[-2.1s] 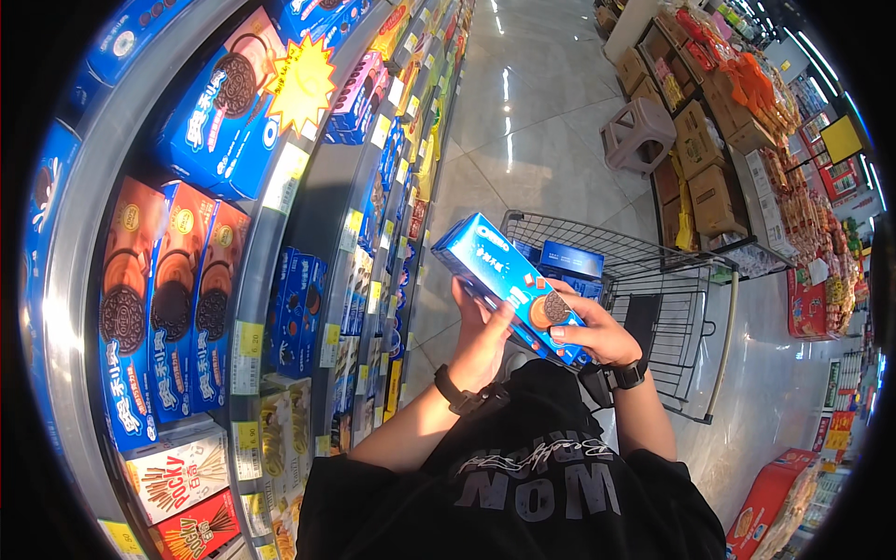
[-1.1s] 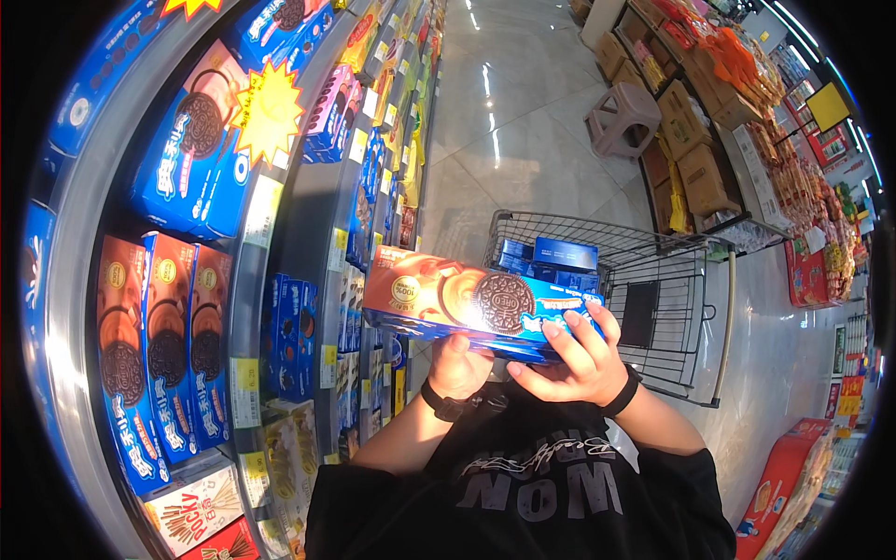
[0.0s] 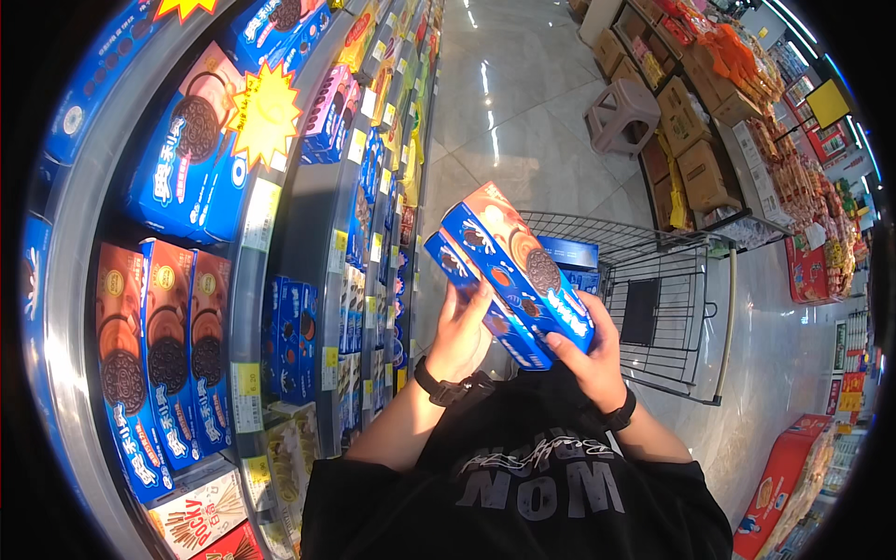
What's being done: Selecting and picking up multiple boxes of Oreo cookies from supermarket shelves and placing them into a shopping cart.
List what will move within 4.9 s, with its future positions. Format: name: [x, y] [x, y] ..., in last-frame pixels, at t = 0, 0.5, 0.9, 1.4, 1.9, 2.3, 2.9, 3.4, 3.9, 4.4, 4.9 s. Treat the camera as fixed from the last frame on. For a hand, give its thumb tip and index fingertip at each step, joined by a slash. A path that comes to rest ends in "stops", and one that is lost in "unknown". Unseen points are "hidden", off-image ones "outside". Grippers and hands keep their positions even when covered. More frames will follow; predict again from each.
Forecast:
pair of blue and brown Oreo boxes: [511, 277] [504, 275] [495, 265] [463, 290] [342, 279] [263, 290] [238, 307] [235, 313] [232, 314] hidden hidden
left hand: [485, 282]/[487, 257] [536, 302]/[468, 248] [517, 323]/[437, 256] [483, 328]/[414, 279] [354, 343]/[291, 278] [273, 336]/[209, 304] [241, 345]/[199, 298] [236, 345]/[199, 304] [222, 350]/[197, 309] [217, 351]/[195, 313] [340, 302]/[334, 270]
right hand: [547, 339]/[564, 294] [510, 356]/[537, 305] [494, 364]/[492, 281] [465, 378]/[449, 329] [361, 373]/[339, 320] [339, 347]/[330, 279] [294, 286]/[269, 251] [231, 293]/[217, 287] [225, 294]/[213, 290] [228, 285]/[212, 275] [357, 225]/[334, 206]

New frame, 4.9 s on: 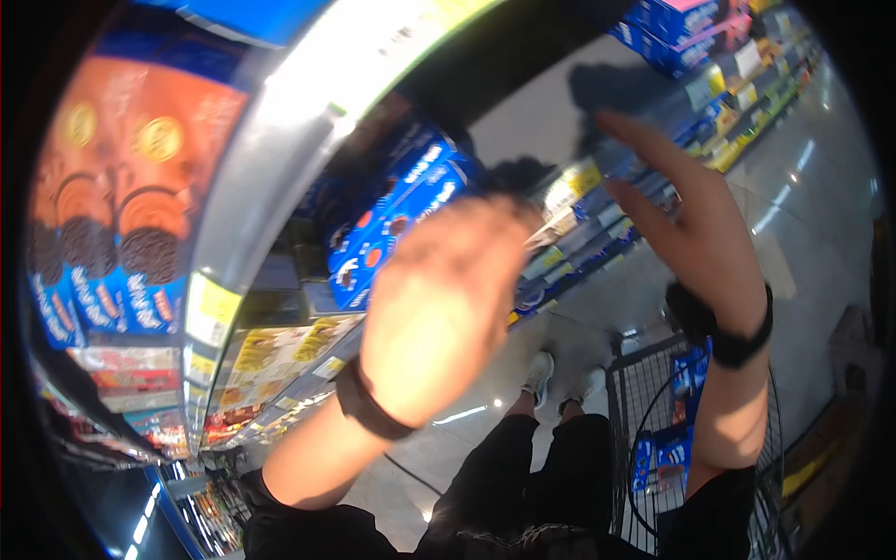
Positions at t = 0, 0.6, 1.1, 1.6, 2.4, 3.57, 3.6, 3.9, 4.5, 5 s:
pair of blue and brown Oreo boxes: hidden hidden [377, 125] [377, 125] [353, 113] [543, 72] [540, 69] [526, 72] [539, 70] [539, 70]
left hand: [487, 269]/[524, 219] [652, 438]/[664, 425] [618, 431]/[632, 416] [389, 149]/[377, 104] [364, 136]/[341, 88] [360, 64]/[336, 46] [360, 65]/[337, 48] [353, 67]/[334, 50] [347, 73]/[330, 48] [348, 87]/[331, 45]
right hand: [623, 185]/[615, 121] [696, 450]/[710, 440] [674, 402]/[688, 379] [599, 363]/[602, 323] [546, 305]/[536, 259] [534, 98]/[582, 40] [528, 98]/[574, 42] [498, 106]/[568, 12] [513, 133]/[589, 29] [521, 163]/[586, 52]

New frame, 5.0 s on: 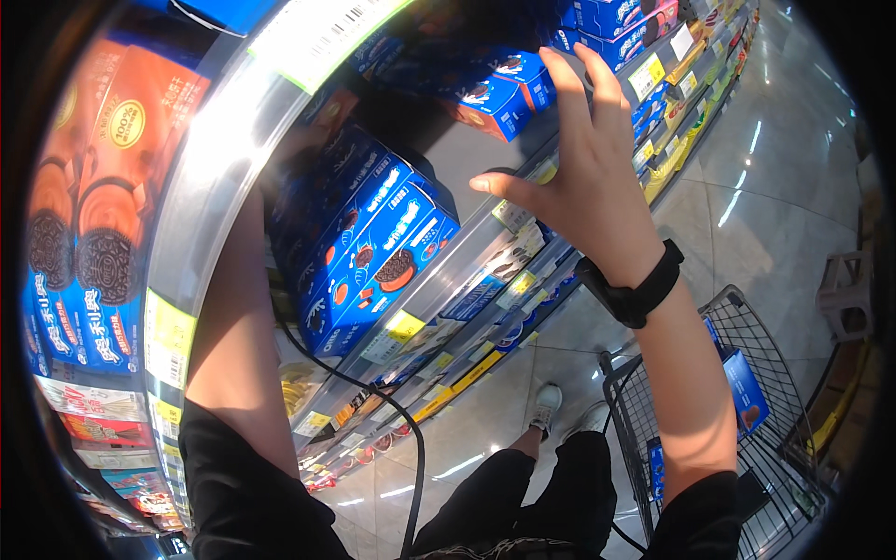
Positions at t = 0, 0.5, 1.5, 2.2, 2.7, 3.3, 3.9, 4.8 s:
pair of blue and brown Oreo boxes: [497, 92] [497, 92] [497, 92] [497, 92] [489, 85] [497, 70] hidden hidden
second pair of blue and brown Oreo boxes: hidden [523, 111] [717, 402] [593, 383] [540, 445] [522, 463] [489, 481] [541, 458]
left hand: [316, 129]/[299, 89] [492, 172]/[470, 40] [685, 438]/[733, 323] [585, 419]/[585, 328] [527, 470]/[526, 397] [502, 488]/[509, 419] [486, 503]/[484, 444] [528, 480]/[506, 414]
right hand: [497, 177]/[548, 54] [571, 238]/[657, 112] [663, 456]/[770, 334] [644, 461]/[703, 286] [471, 106]/[523, 36] [472, 101]/[479, 19] [407, 111]/[404, 71] [420, 90]/[405, 61]

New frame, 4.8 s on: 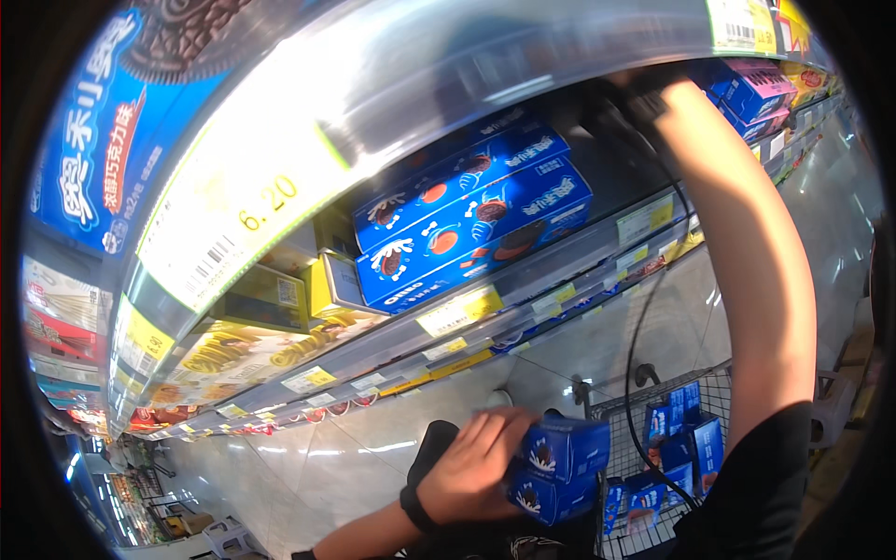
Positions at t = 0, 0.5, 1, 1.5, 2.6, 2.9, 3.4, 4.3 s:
second pair of blue and brown Oreo boxes: [557, 466] [617, 311] [662, 299] [472, 116] hidden hidden hidden hidden
left hand: [533, 487]/[536, 415] [584, 395]/[567, 250] [594, 409]/[570, 240] [481, 138]/[459, 55] [640, 444]/[674, 422] [667, 491]/[681, 474] [638, 404]/[658, 400] [610, 445]/[632, 406]
right hand: [556, 74]/[548, 41] [680, 433]/[666, 206] [707, 362]/[701, 179] [536, 104]/[524, 72] [718, 293]/[743, 237] [693, 495]/[712, 480] [592, 522]/[601, 521] [608, 527]/[621, 518]

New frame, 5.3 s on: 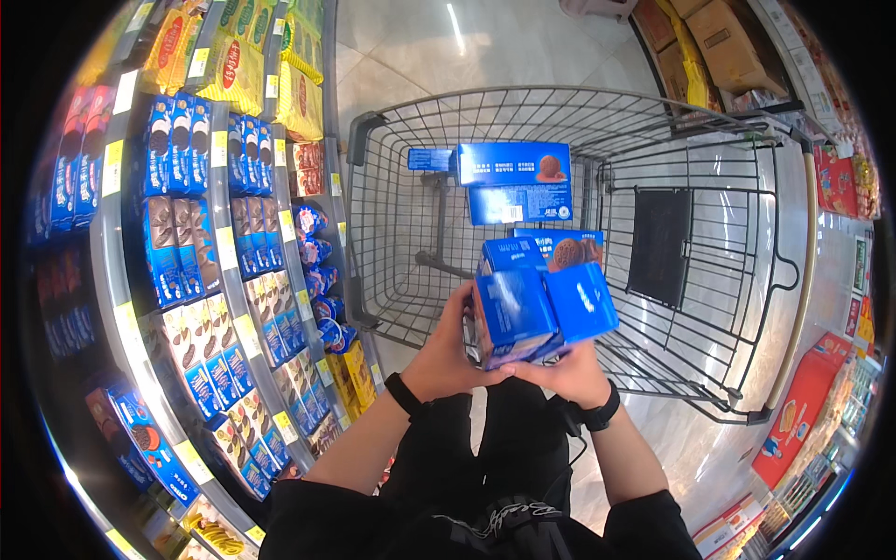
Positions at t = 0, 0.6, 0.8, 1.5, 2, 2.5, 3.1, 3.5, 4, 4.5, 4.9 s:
blue and brown chocolate Oreo box: [512, 316] [515, 341] [520, 357] [502, 308] [548, 259] [566, 267] [547, 300] [537, 302] [515, 318] [418, 338] [394, 293]
blue and brown Oreo box with barcode: [512, 258] [519, 281] [523, 291] [494, 260] [480, 245] hidden hidden hidden hidden hidden hidden
blue Oreo Thins box: [580, 302] [577, 341] [580, 359] [561, 313] [528, 265] [504, 231] [484, 338] [468, 345] [443, 370] [309, 440] [303, 377]
left hand: [509, 377]/[482, 288] [510, 374]/[485, 278] [509, 379]/[486, 282] [504, 373]/[502, 300] [479, 294]/[464, 238] [491, 286]/[477, 233] [505, 332]/[505, 279] [503, 335]/[494, 280] [480, 344]/[470, 312] [416, 418]/[386, 359] [402, 376]/[358, 328]
right hand: [508, 369]/[526, 304] [510, 377]/[531, 322] [517, 380]/[537, 326] [500, 367]/[530, 303] [537, 268]/[537, 254] [592, 245]/[585, 235] [570, 258]/[530, 255] [567, 266]/[525, 265] [538, 284]/[521, 262] [423, 342]/[421, 271] [394, 328]/[412, 193]

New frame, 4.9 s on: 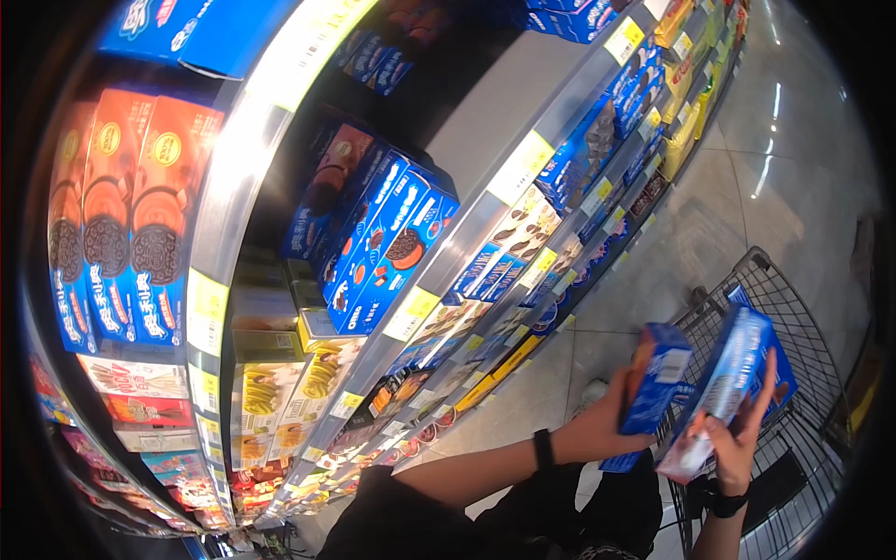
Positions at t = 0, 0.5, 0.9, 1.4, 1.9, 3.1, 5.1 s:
second pair of blue and brown Oreo boxes: [326, 182] [326, 182] [326, 182] [326, 182] [326, 182] [333, 152] [375, 186]
blue and brown chocolate Oreo box: [717, 395] [779, 413] [761, 387] [704, 356] [676, 317] [493, 74] hidden
blue Oreo Thins box: [650, 392] [717, 381] hidden hidden hidden hidden hidden
left hand: [656, 438]/[649, 374] [713, 396]/[719, 361] [724, 364]/[725, 359] [695, 304]/[681, 291] [665, 296]/[622, 259] [356, 163]/[337, 137] [376, 258]/[342, 157]
right hand: [714, 420]/[767, 353] [786, 420]/[812, 391] [760, 410]/[776, 363] [741, 358]/[727, 317] [708, 366]/[719, 316] [523, 103]/[528, 53] [330, 121]/[325, 114]

